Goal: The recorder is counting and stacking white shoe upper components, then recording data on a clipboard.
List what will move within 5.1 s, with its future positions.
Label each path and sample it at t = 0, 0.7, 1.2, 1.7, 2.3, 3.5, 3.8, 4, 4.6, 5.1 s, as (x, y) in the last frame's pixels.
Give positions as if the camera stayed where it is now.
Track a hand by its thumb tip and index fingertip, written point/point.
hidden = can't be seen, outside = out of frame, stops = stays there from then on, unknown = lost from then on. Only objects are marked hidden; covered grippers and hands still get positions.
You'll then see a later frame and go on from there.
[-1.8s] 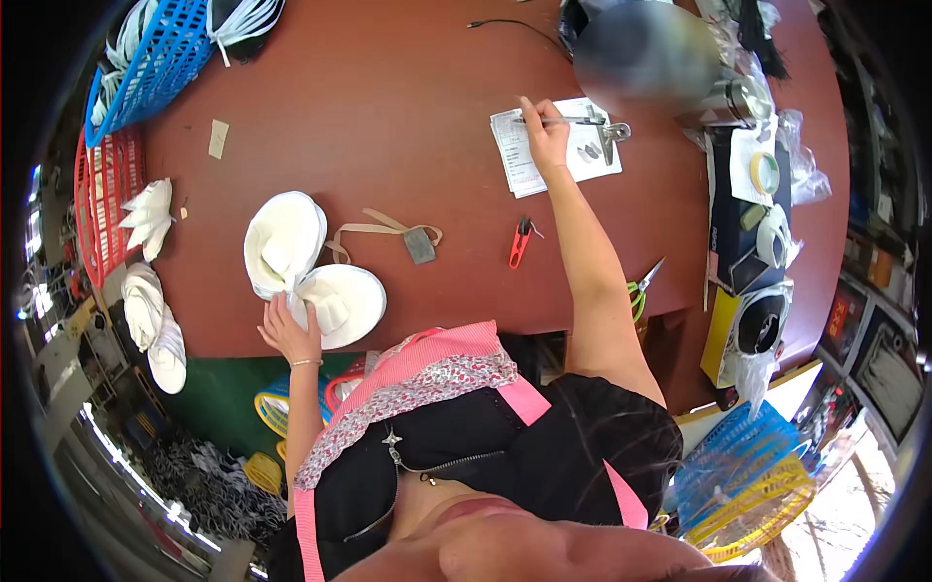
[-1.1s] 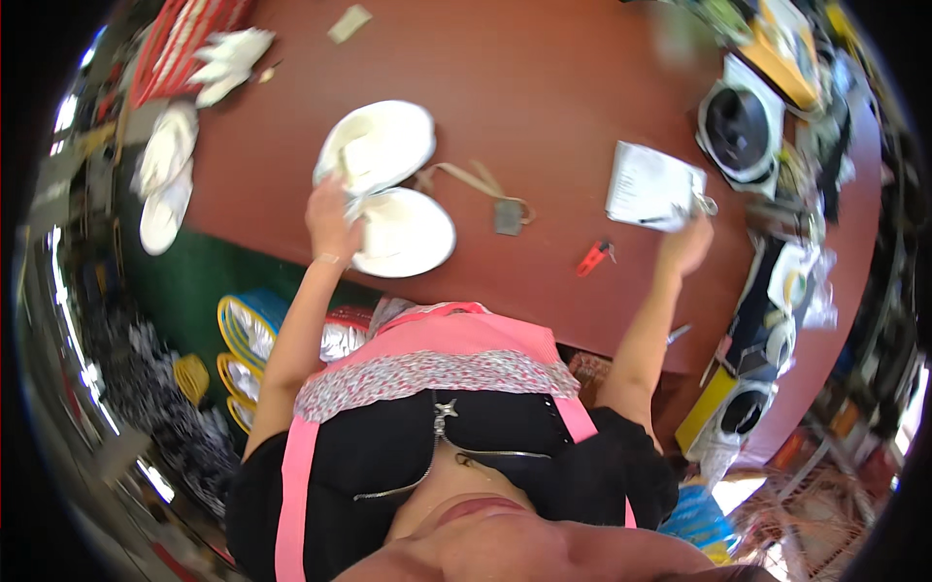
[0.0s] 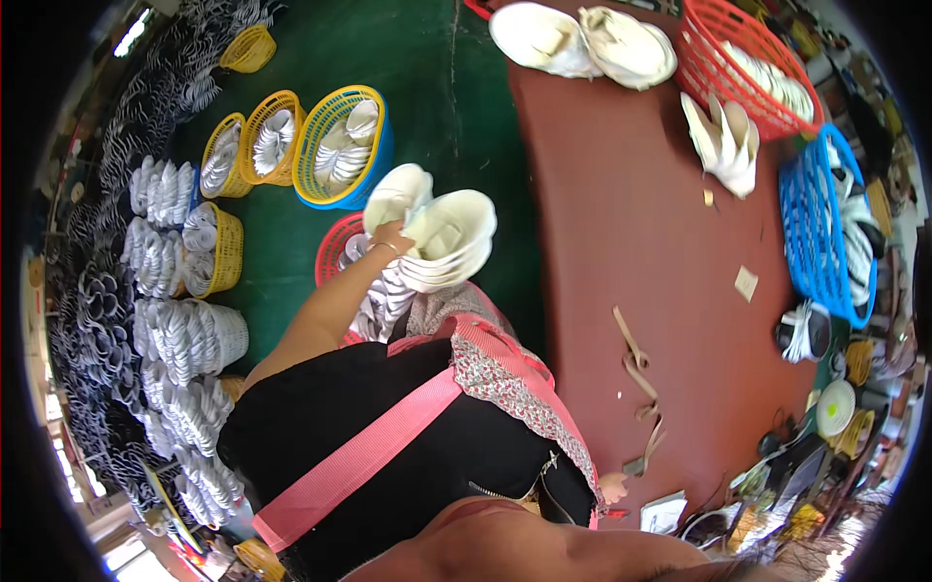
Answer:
tied double bundle of white shoe uppers: (430, 228) (328, 127) (346, 125) stops
small stack of white shoe uppers: (724, 145) (724, 145) (724, 145) (724, 145) (730, 158) (672, 298) (679, 321) (684, 337) (650, 432) (687, 344)
short white tie strip: hidden hidden hidden hidden hidden (642, 283) (653, 293) (656, 321) (644, 395) (684, 434)
tan strap with gray tag: (641, 386) (648, 407) (624, 423) stops
left hand: (411, 242)/(404, 225) (336, 134)/(347, 127) (560, 69)/(575, 57) (657, 174)/(650, 147) (717, 188)/(700, 177) (617, 273)/(607, 278) (636, 286)/(632, 282) (652, 308)/(645, 296) (639, 375)/(629, 370) (637, 356)/(650, 344)
right hand: (629, 475)/(626, 490) (624, 363)/(637, 369) (576, 348)/(583, 349) (600, 358)/(592, 358) (613, 356)/(597, 358) (661, 299)/(662, 295) (643, 327)/(649, 319) (670, 339)/(669, 335) (668, 400)/(668, 396) (675, 490)/(676, 486)

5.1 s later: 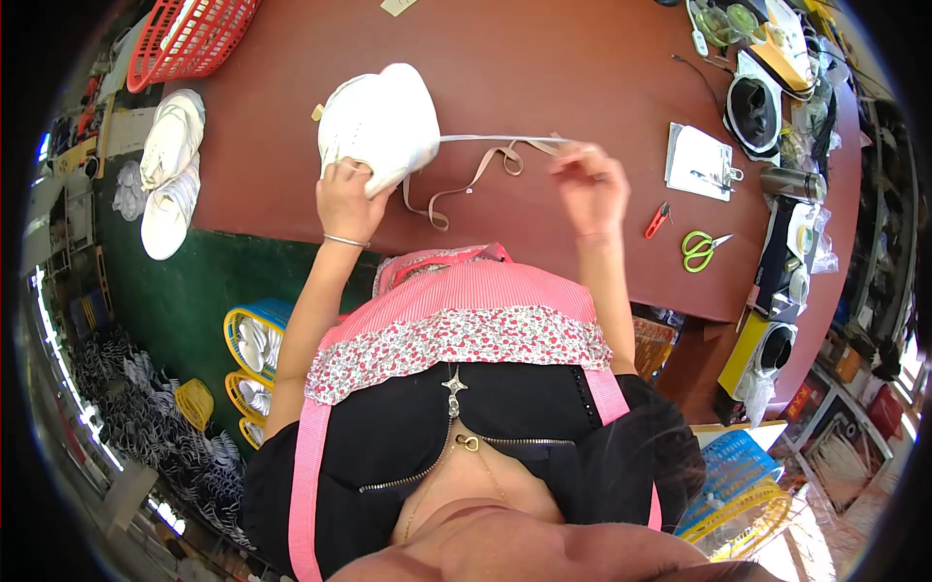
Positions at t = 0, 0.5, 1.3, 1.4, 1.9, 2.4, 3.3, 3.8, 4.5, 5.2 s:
small stack of white shoe uppers: (377, 128) (416, 150) (415, 142) (415, 142) (407, 146) (413, 142) (430, 157) (400, 150) (291, 163) (323, 146)
few nested white shoe uppers: hidden hidden (354, 166) (320, 154) (307, 152) (307, 152) (307, 152) (307, 152) hidden hidden
short white tie strip: (502, 138) (619, 135) (519, 123) (522, 125) (511, 126) (524, 137) (520, 130) (510, 123) (524, 132) (524, 137)
left hand: (388, 187)/(371, 174) (421, 220)/(417, 203) (355, 214)/(329, 205) (332, 203)/(308, 197) (394, 210)/(384, 199) (422, 210)/(420, 194) (430, 171)/(390, 145) (397, 180)/(386, 164) (312, 210)/(301, 199) (338, 193)/(325, 163)
right hand: (600, 164)/(591, 163) (608, 170)/(600, 179) (471, 163)/(468, 167) (476, 164)/(472, 165) (448, 177)/(441, 181) (486, 173)/(490, 173) (443, 171)/(450, 150) (450, 164)/(454, 159) (488, 174)/(494, 172) (486, 198)/(492, 194)

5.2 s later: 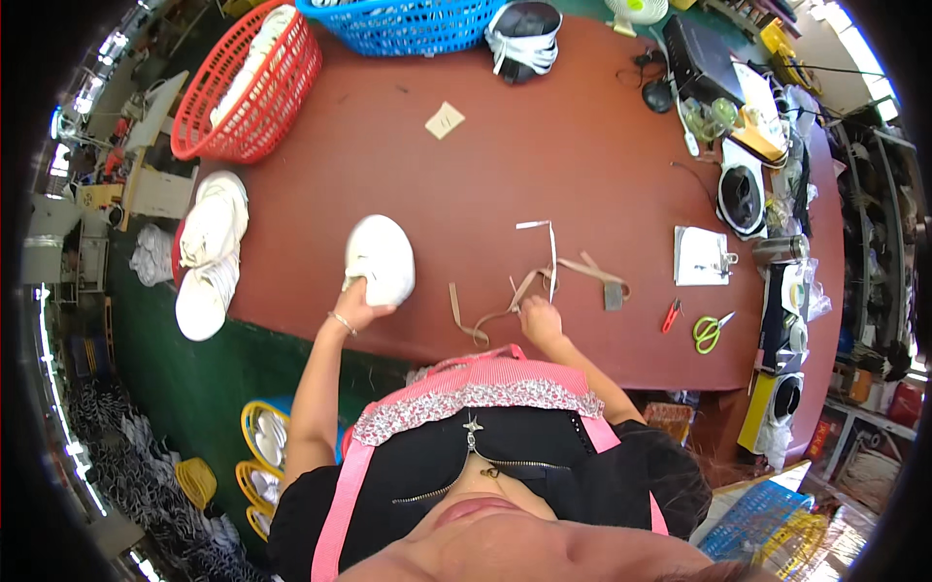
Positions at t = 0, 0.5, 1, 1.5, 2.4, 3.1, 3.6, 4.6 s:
small stack of white shoe uppers: (379, 262) (492, 294) (483, 297) (483, 295) (480, 286) (477, 286) stops
short white tie strip: (552, 255) (544, 242) (534, 229) (524, 214) (433, 274) (439, 290) stops
left hand: (391, 308)/(376, 277) (436, 297)/(466, 293) (418, 296)/(450, 302) (418, 312)/(422, 312) (433, 285)/(441, 289) (432, 283)/(429, 284) (436, 279)/(431, 277) (444, 284)/(448, 283)
right hand: (520, 313)/(525, 309) (487, 295)/(480, 292) (547, 237)/(552, 239) (528, 230)/(522, 237) (442, 298)/(438, 293) (448, 287)/(443, 286) stops

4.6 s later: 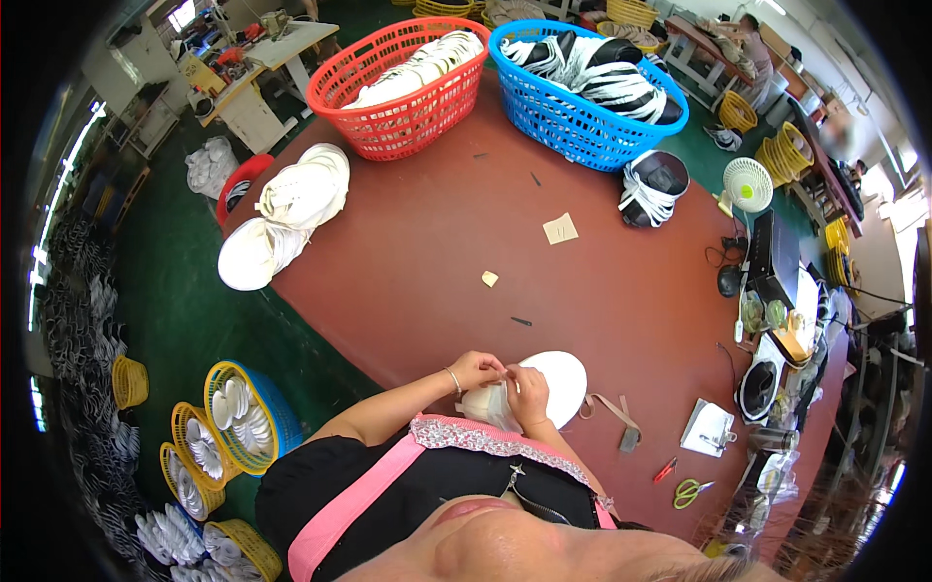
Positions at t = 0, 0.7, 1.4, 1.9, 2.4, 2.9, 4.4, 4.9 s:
small stack of white shoe uppers: (527, 393) (541, 385) (534, 371) (529, 368) (546, 375) (413, 362) hidden hidden
tan strap with gray tag: (612, 409) (612, 409) (612, 409) (612, 409) (612, 409) (551, 410) (596, 406) (596, 406)
large bundle of white shoe uppers: (285, 215) (285, 215) (285, 215) (285, 215) (285, 215) (285, 215) (286, 213) (390, 261)
left hand: (500, 374)/(503, 374) (499, 379)/(490, 369) (514, 391)/(480, 364) (515, 382)/(484, 353) (529, 386)/(507, 371) (402, 397)/(418, 385) (279, 222)/(276, 217) (411, 297)/(425, 279)
right hand: (509, 376)/(510, 373) (596, 420)/(596, 417) (710, 430)/(711, 429) (704, 415)/(696, 421) (715, 451)/(724, 440) (612, 418)/(620, 406) (518, 427)/(521, 424) (446, 343)/(460, 327)

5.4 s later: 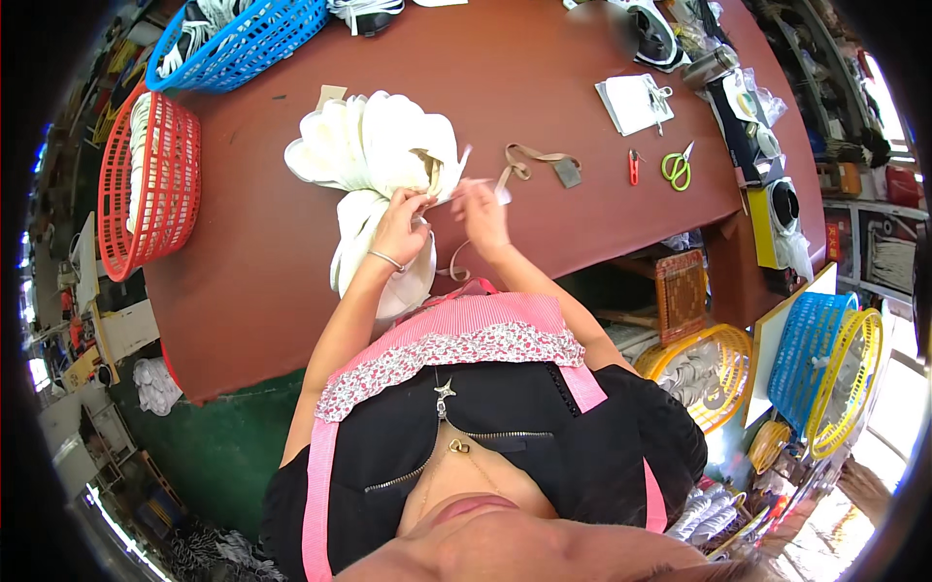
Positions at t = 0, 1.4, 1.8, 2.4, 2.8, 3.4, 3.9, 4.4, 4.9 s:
large bundle of white shoe uppers: (379, 189) (374, 202) (367, 198) (357, 113) (372, 203) (354, 190) (366, 188) (362, 188) (355, 187)
long white tie strip: (463, 175) (434, 254) (465, 243) (516, 85) (480, 245) (478, 241) (803, 85) (634, 134) (626, 145)
left hand: (420, 226)/(423, 205) (420, 251)/(415, 257) (335, 300)/(330, 287) (210, 192)/(220, 175) (258, 249)/(271, 236) (434, 228)/(418, 187) (443, 220)/(431, 185) (446, 221)/(414, 182) (385, 163)/(354, 170)
right hand: (472, 180)/(461, 188) (407, 237)/(403, 244) (476, 175)/(470, 174) (544, 37)/(536, 43) (474, 235)/(478, 244) (449, 227)/(459, 237) (874, 176)/(874, 165) (558, 169)/(564, 153) (459, 212)/(463, 176)

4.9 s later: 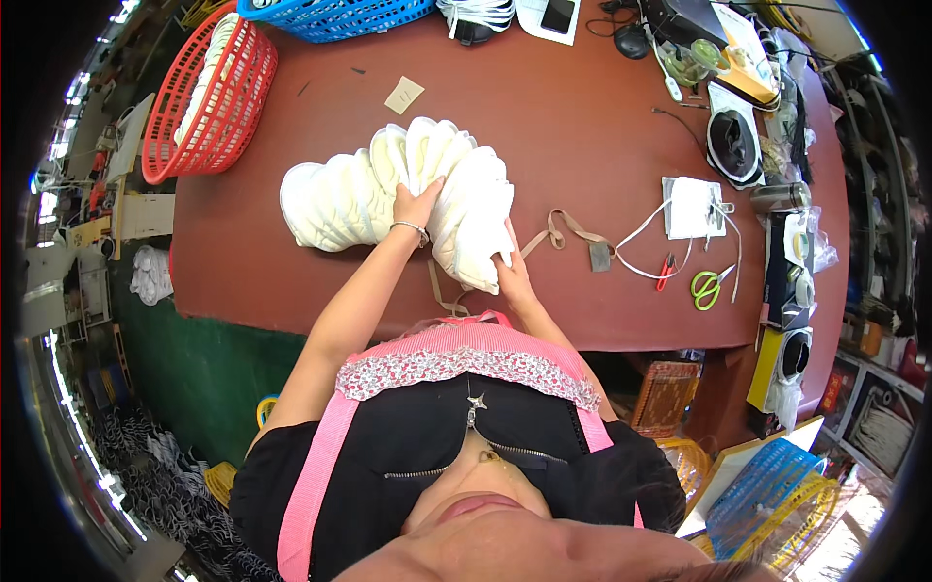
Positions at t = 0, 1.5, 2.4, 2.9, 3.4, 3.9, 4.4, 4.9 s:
large bundle of white shoe uppers: (400, 192) (542, 141) stops
short nested stack of white shoe uppers: hidden (286, 228) (387, 240) (395, 236) (397, 238) (394, 237) (396, 238) (402, 239)
single white shoe upper: hidden hidden hidden (324, 243) (276, 236) stops
single white shoe upper: hidden hidden hidden hidden hidden (308, 247) (265, 222) (232, 259)
left hand: (437, 180)/(406, 173) (276, 264)/(254, 230) (365, 269)/(370, 228) (315, 289)/(301, 279) (324, 274)/(316, 264) (299, 273)/(298, 257) (267, 254)/(261, 244) (282, 278)/(269, 264)
right hand: (487, 256)/(505, 221) (362, 225)/(363, 224) (424, 271)/(433, 269) (415, 255)/(423, 260) (429, 258)/(432, 263) (421, 261)/(424, 266) (426, 264)/(428, 268) (435, 266)/(434, 270)

